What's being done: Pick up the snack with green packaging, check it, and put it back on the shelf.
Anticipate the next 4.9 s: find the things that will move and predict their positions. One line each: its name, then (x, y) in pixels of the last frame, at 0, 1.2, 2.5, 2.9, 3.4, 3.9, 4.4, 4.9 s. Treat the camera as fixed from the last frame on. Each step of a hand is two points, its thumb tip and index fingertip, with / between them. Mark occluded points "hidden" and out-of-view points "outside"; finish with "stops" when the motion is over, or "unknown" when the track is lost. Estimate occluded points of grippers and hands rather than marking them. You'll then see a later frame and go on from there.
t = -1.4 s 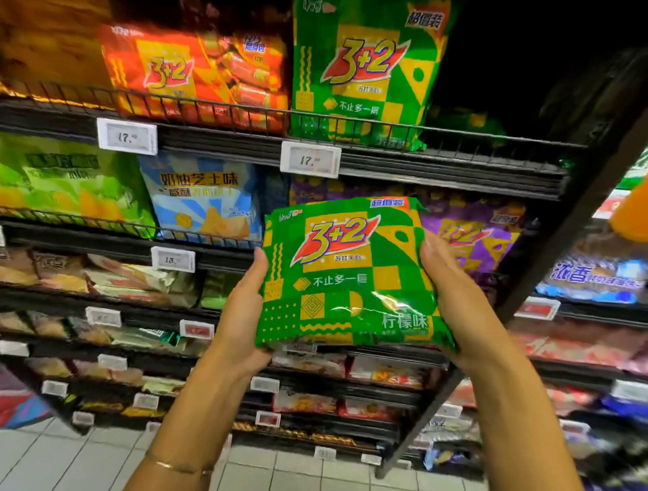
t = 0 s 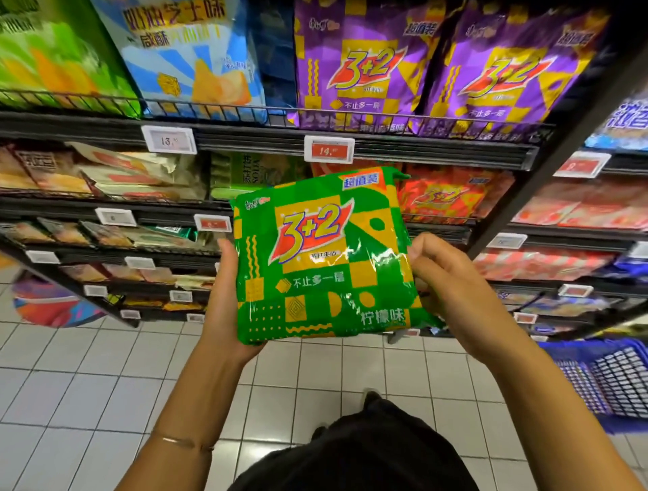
green 3+2 lemon cracker bag: (324, 258) (343, 288) (389, 282) (392, 288) (392, 294) (388, 291) (400, 276) (383, 275)
left hand: (235, 235)/(286, 227) (255, 251)/(293, 236) (320, 250)/(317, 258) (319, 259)/(324, 265) (315, 240)/(316, 254) (302, 228)/(312, 251) (317, 266)/(320, 294) (283, 265)/(286, 284)
right hand: (399, 251)/(413, 275) (435, 220)/(429, 242) (441, 262)/(401, 256) (441, 268)/(405, 262) (446, 273)/(410, 263) (444, 271)/(411, 261) (454, 258)/(420, 251) (435, 255)/(411, 246)

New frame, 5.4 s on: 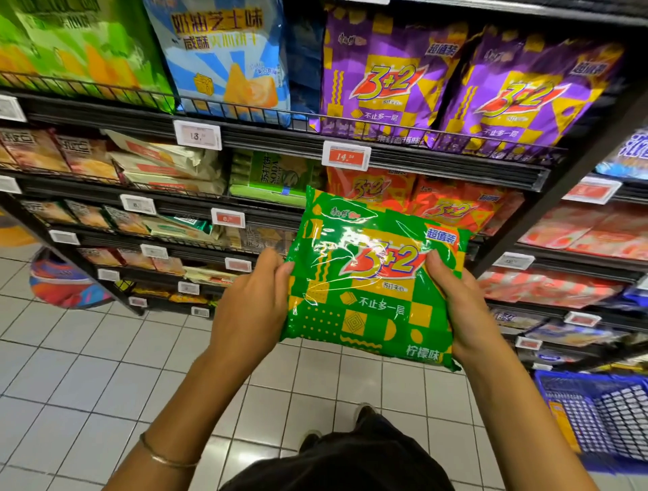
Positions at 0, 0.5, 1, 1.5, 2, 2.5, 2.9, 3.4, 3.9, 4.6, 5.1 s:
green 3+2 lemon cracker bag: (375, 278) (374, 282) (355, 287) (352, 298) (351, 304) (365, 296) (362, 290) (368, 269) (341, 290) (386, 293) (383, 290)
left hand: (287, 265)/(282, 280) (290, 269)/(285, 286) (278, 254)/(304, 260) (278, 259)/(302, 268) (275, 258)/(313, 271) (332, 289)/(377, 312) (319, 285)/(335, 295) (306, 239)/(324, 249) (309, 251)/(321, 260) (327, 257)/(326, 264) (367, 282)/(379, 276)
right hand: (425, 258)/(409, 252) (421, 256)/(409, 252) (445, 231)/(397, 241) (450, 229)/(444, 245) (454, 230)/(430, 229) (434, 232)/(415, 245) (425, 236)/(389, 252) (381, 289)/(352, 280) (357, 297)/(341, 298) (446, 256)/(405, 256) (424, 267)/(389, 267)

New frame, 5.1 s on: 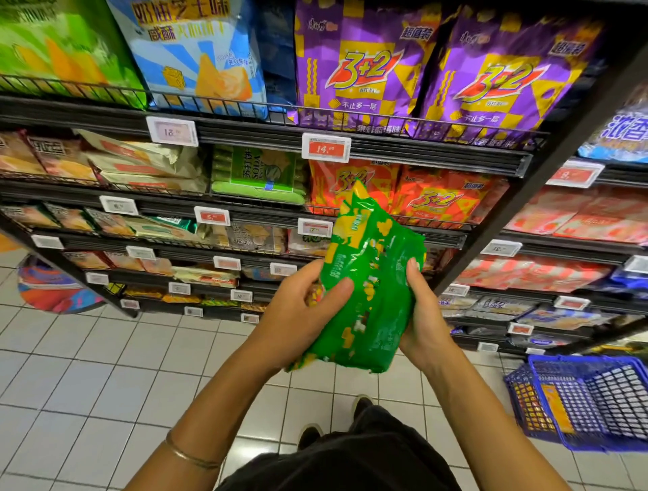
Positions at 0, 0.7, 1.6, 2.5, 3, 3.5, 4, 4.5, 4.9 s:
green 3+2 lemon cracker bag: (364, 283) (303, 269) (343, 284) (377, 290) (402, 241) (416, 238) (497, 106) outside outside
left hand: (344, 277)/(358, 270) (296, 250)/(313, 278) (279, 237)/(325, 259) (343, 316)/(341, 271) (345, 219)/(372, 225) (412, 226)/(440, 238) (505, 85)/(488, 57) outside outside
right hand: (407, 259)/(373, 260) (349, 276)/(319, 302) (394, 298)/(376, 287) (429, 336)/(414, 286) (466, 240)/(439, 217) (489, 154)/(442, 169) (594, 78)/(560, 67) outside outside

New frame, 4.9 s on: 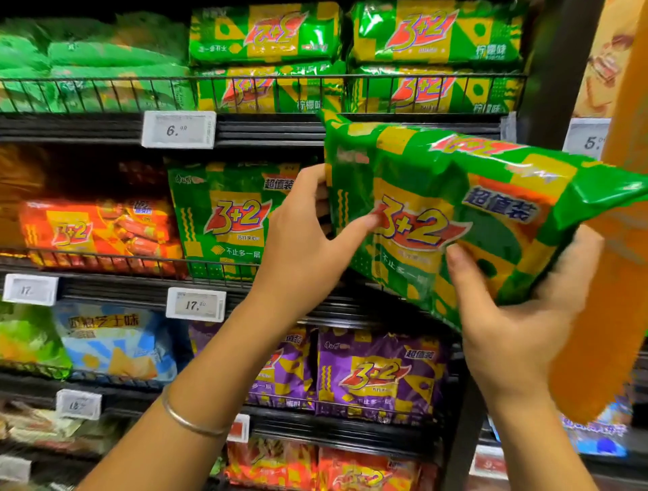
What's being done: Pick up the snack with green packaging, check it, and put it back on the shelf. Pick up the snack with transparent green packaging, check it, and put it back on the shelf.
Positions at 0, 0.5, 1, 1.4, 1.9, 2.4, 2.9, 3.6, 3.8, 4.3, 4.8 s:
green 3+2 lemon cracker bag: (451, 218) (388, 205) (388, 227) stops
left hand: (375, 217)/(347, 177) (342, 227)/(294, 214) (335, 213)/(295, 184) (325, 206)/(277, 185) (322, 211)/(282, 186) (321, 242)/(291, 193) (523, 476)/(512, 445) outside/(642, 277) (629, 282)/(556, 231) (638, 257)/(539, 218) outside/(550, 223)
right hand: (460, 243)/(518, 219) (418, 231)/(462, 191) (420, 194)/(461, 200) (422, 189)/(440, 213) (420, 191)/(448, 209) (442, 235)/(469, 228) outside outside outside outside/(638, 270) outside/(644, 237)

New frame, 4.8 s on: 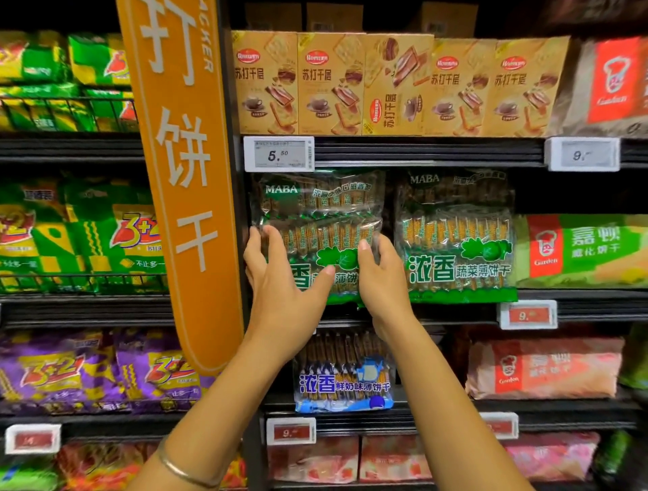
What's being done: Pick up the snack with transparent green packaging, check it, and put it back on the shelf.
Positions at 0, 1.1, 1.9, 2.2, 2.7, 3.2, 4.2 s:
clear and green MABA vegetable cracker pack: (320, 238) (325, 242) (408, 275) (432, 296) (361, 424) outside hidden
left hand: (331, 264)/(268, 221) (344, 245)/(286, 196) (336, 282)/(305, 235) (297, 343)/(298, 303) (315, 434)/(314, 401) outside unknown
right hand: (364, 239)/(377, 228) (362, 223)/(378, 208) (443, 272)/(482, 250) (490, 309)/(506, 278) (411, 389)/(394, 359) outside/(320, 437) unknown

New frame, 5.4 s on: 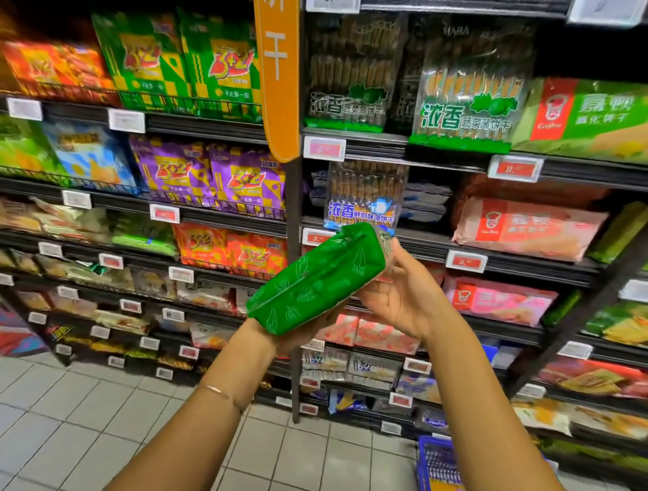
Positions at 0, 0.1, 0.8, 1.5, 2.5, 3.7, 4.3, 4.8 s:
clear and green MABA vegetable cracker pack: (319, 278) (322, 274) (366, 233) (355, 241) (350, 293) (366, 366) (382, 384) (408, 385)
right hand: (386, 240)/(364, 265) (389, 237)/(361, 259) (391, 230)/(361, 238) (393, 223)/(374, 231) (392, 228)/(367, 249) (401, 344)/(394, 336) (431, 344)/(421, 348) (457, 356)/(459, 367)

